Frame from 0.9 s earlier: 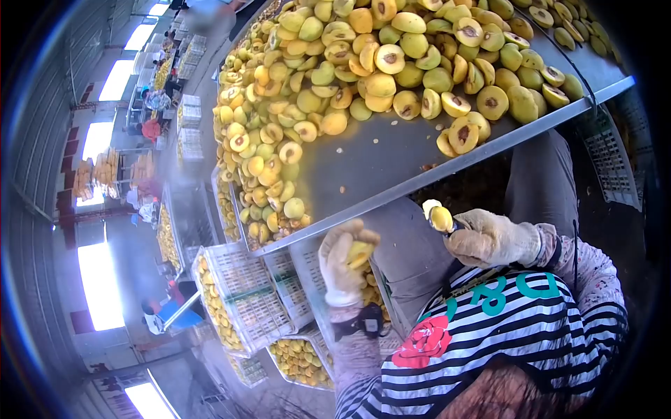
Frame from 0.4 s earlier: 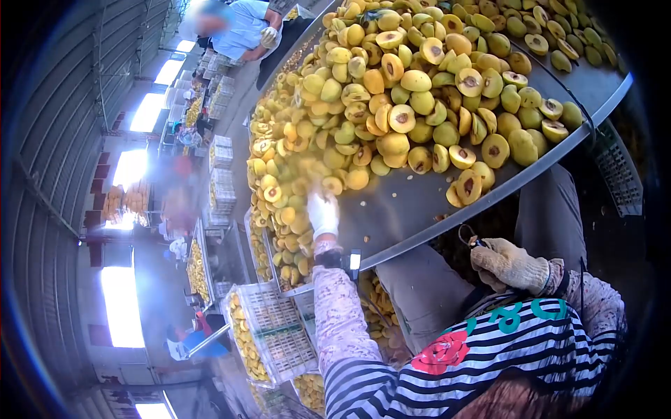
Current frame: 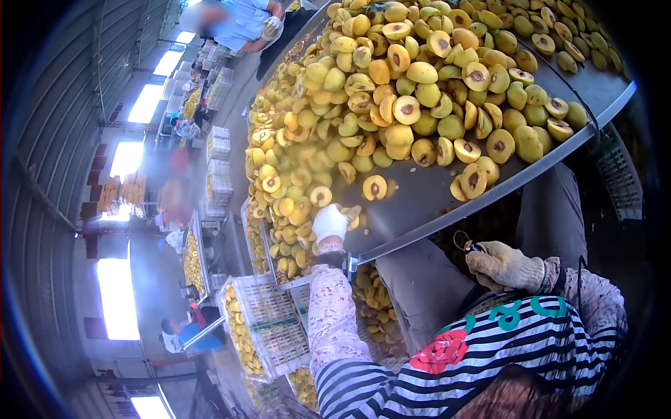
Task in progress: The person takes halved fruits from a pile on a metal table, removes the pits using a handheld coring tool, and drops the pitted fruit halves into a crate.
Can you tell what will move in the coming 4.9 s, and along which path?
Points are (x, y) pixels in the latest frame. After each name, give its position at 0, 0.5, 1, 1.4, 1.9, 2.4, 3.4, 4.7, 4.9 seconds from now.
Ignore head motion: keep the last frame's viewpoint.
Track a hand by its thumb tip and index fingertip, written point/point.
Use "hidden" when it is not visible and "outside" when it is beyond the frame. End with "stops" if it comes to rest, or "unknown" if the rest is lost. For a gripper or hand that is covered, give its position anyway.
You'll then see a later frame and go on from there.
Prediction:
metal coring tool: (467, 244) (433, 264) (441, 265) (446, 275) (474, 251) (476, 249) (439, 264) (454, 244) (439, 265)
yellow peach half: (352, 219) (408, 247) (427, 256) (444, 262) (380, 286) hidden hidden hidden hidden
yellow peach half: (374, 188) (374, 188) (374, 188) (374, 188) (374, 188) (405, 192) (422, 257) (415, 249) (403, 256)
left hand: (358, 210)/(340, 207) (405, 242)/(402, 228) (401, 239)/(418, 228) (445, 234)/(459, 235) (382, 253)/(381, 249) (408, 190)/(403, 177) (413, 240)/(418, 218) (392, 240)/(403, 225) (387, 250)/(393, 235)
right hand: (470, 260)/(479, 272) (431, 283)/(438, 285) (432, 282)/(439, 270) (445, 283)/(462, 299) (475, 264)/(490, 276) (475, 268)/(483, 278) (429, 280)/(441, 278) (462, 245)/(469, 278) (441, 277)/(451, 286)

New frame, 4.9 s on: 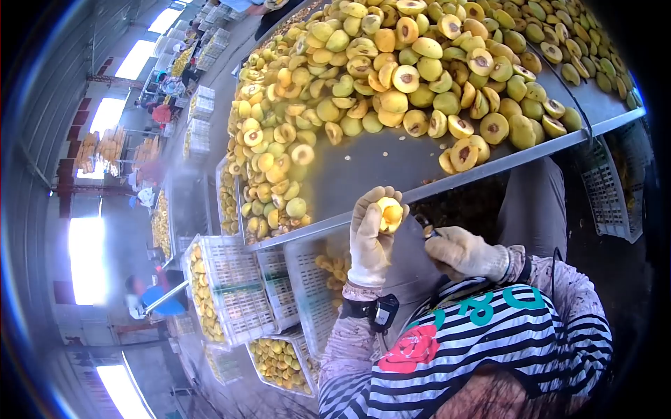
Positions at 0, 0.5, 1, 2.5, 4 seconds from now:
metal coring tool: (426, 227) (446, 195) (457, 216) (429, 226) (461, 201)
yellow peach half: (389, 214) (423, 221) hidden hidden hidden
yellow peach half: (415, 123) (415, 123) (415, 123) (417, 212) hidden
left hand: (372, 206)/(380, 192) (410, 207)/(419, 198) (363, 144)/(369, 141) (399, 188)/(418, 193) (397, 151)/(391, 135)
right hand: (427, 240)/(435, 252) (438, 227)/(448, 232) (447, 241)/(454, 237) (418, 239)/(426, 244) (464, 211)/(469, 242)

